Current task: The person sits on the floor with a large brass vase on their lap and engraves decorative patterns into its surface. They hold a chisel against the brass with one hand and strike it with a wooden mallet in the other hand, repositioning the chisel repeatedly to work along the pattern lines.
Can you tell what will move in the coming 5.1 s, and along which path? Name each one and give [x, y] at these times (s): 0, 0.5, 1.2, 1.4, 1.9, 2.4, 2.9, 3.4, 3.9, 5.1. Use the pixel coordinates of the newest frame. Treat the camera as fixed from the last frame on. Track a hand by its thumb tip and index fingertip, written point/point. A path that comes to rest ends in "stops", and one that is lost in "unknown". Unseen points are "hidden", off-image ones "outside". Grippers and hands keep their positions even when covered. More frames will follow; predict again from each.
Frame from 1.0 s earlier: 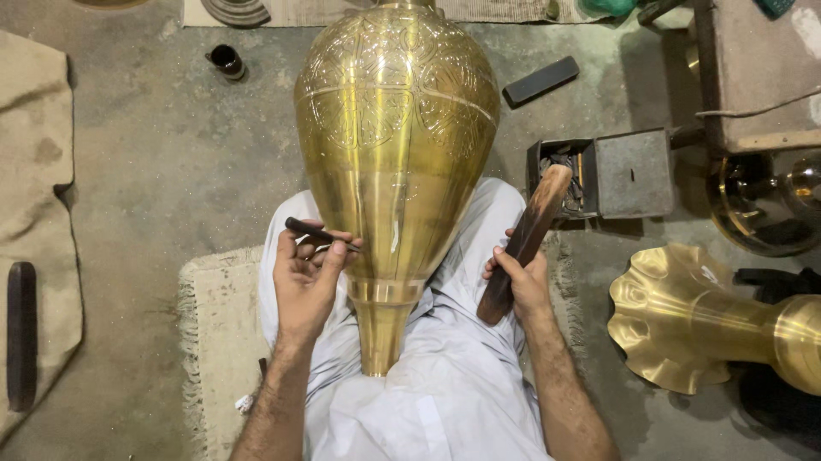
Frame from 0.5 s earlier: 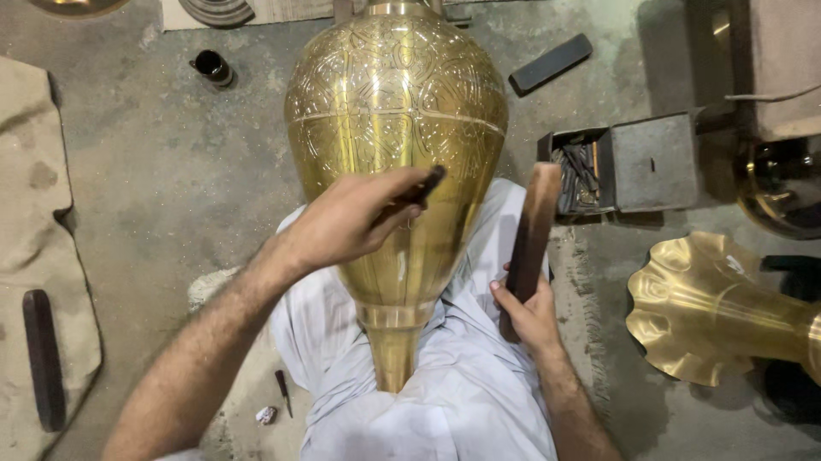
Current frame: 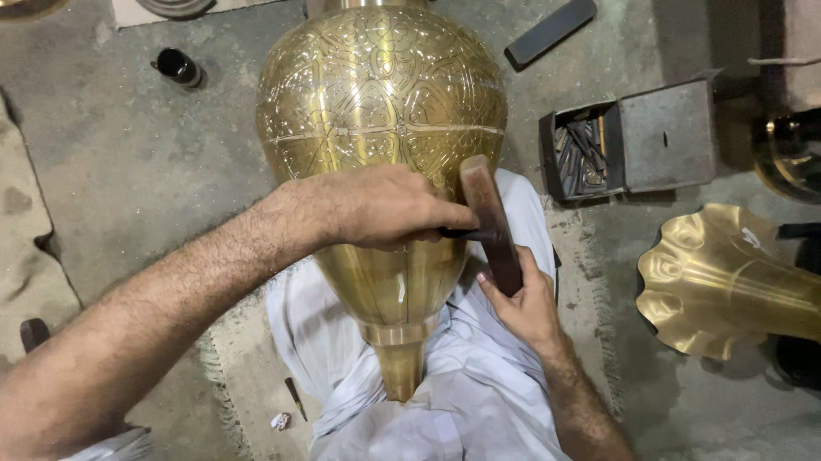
small dark metal chisel: [455, 233] [461, 245] [457, 239] [453, 234] [447, 227] [427, 215] [394, 225] [361, 235] hidden [394, 211]
flat wooden mallet stick: [493, 228] [599, 257] [595, 262] [636, 242] [625, 207] [495, 197] [464, 200] [472, 171] [274, 265] [389, 140]
left hand: [428, 235]/[474, 220] [436, 255]/[473, 245] [423, 237]/[467, 232] [417, 239]/[467, 227] [418, 243]/[458, 219] [405, 238]/[431, 206] [385, 239]/[385, 218] [385, 239]/[371, 224] [389, 259]/[364, 255] [396, 238]/[394, 211]
right hand: [483, 277]/[503, 250] [513, 277]/[532, 266] [509, 273]/[533, 262] [524, 263]/[551, 251] [521, 249]/[545, 231] [541, 239]/[547, 201] [568, 212]/[551, 174] [571, 178]/[568, 149] [471, 194]/[447, 166] [511, 155]/[502, 120]

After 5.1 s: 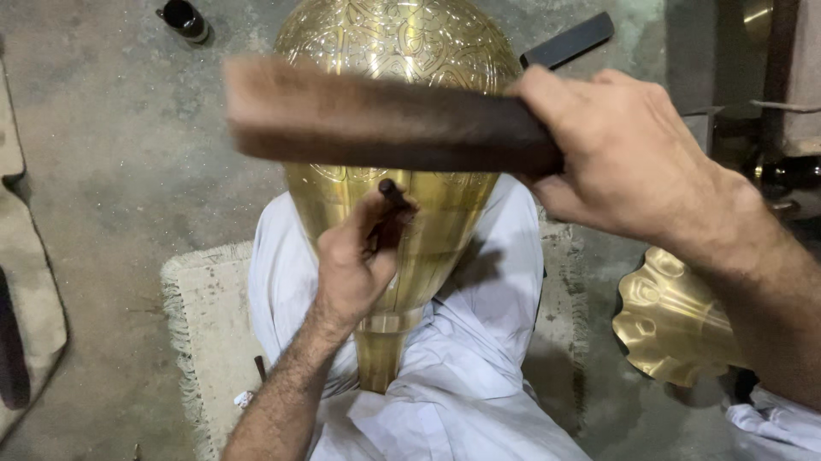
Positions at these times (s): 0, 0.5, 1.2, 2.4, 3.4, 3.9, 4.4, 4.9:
small dark metal chisel: [395, 197] [423, 201] [449, 207] hidden [363, 223] [388, 215] [431, 204] [460, 228]
flat wooden mallet stick: [404, 122] [489, 164] [541, 203] [456, 175] [425, 160] [424, 137] [488, 167] [517, 217]
left hand: [393, 226]/[396, 197] [405, 217]/[425, 180] [424, 229]/[459, 196] [391, 229]/[397, 190] [383, 237]/[367, 215] [392, 236]/[387, 203] [407, 234]/[430, 195] [422, 239]/[471, 214]
right hand: [525, 154]/[521, 118] [572, 178]/[573, 149] [528, 254]/[550, 240] [543, 183]/[539, 153] [544, 157]/[548, 119] [542, 189]/[540, 140] [552, 196]/[549, 162] [536, 251]/[549, 223]

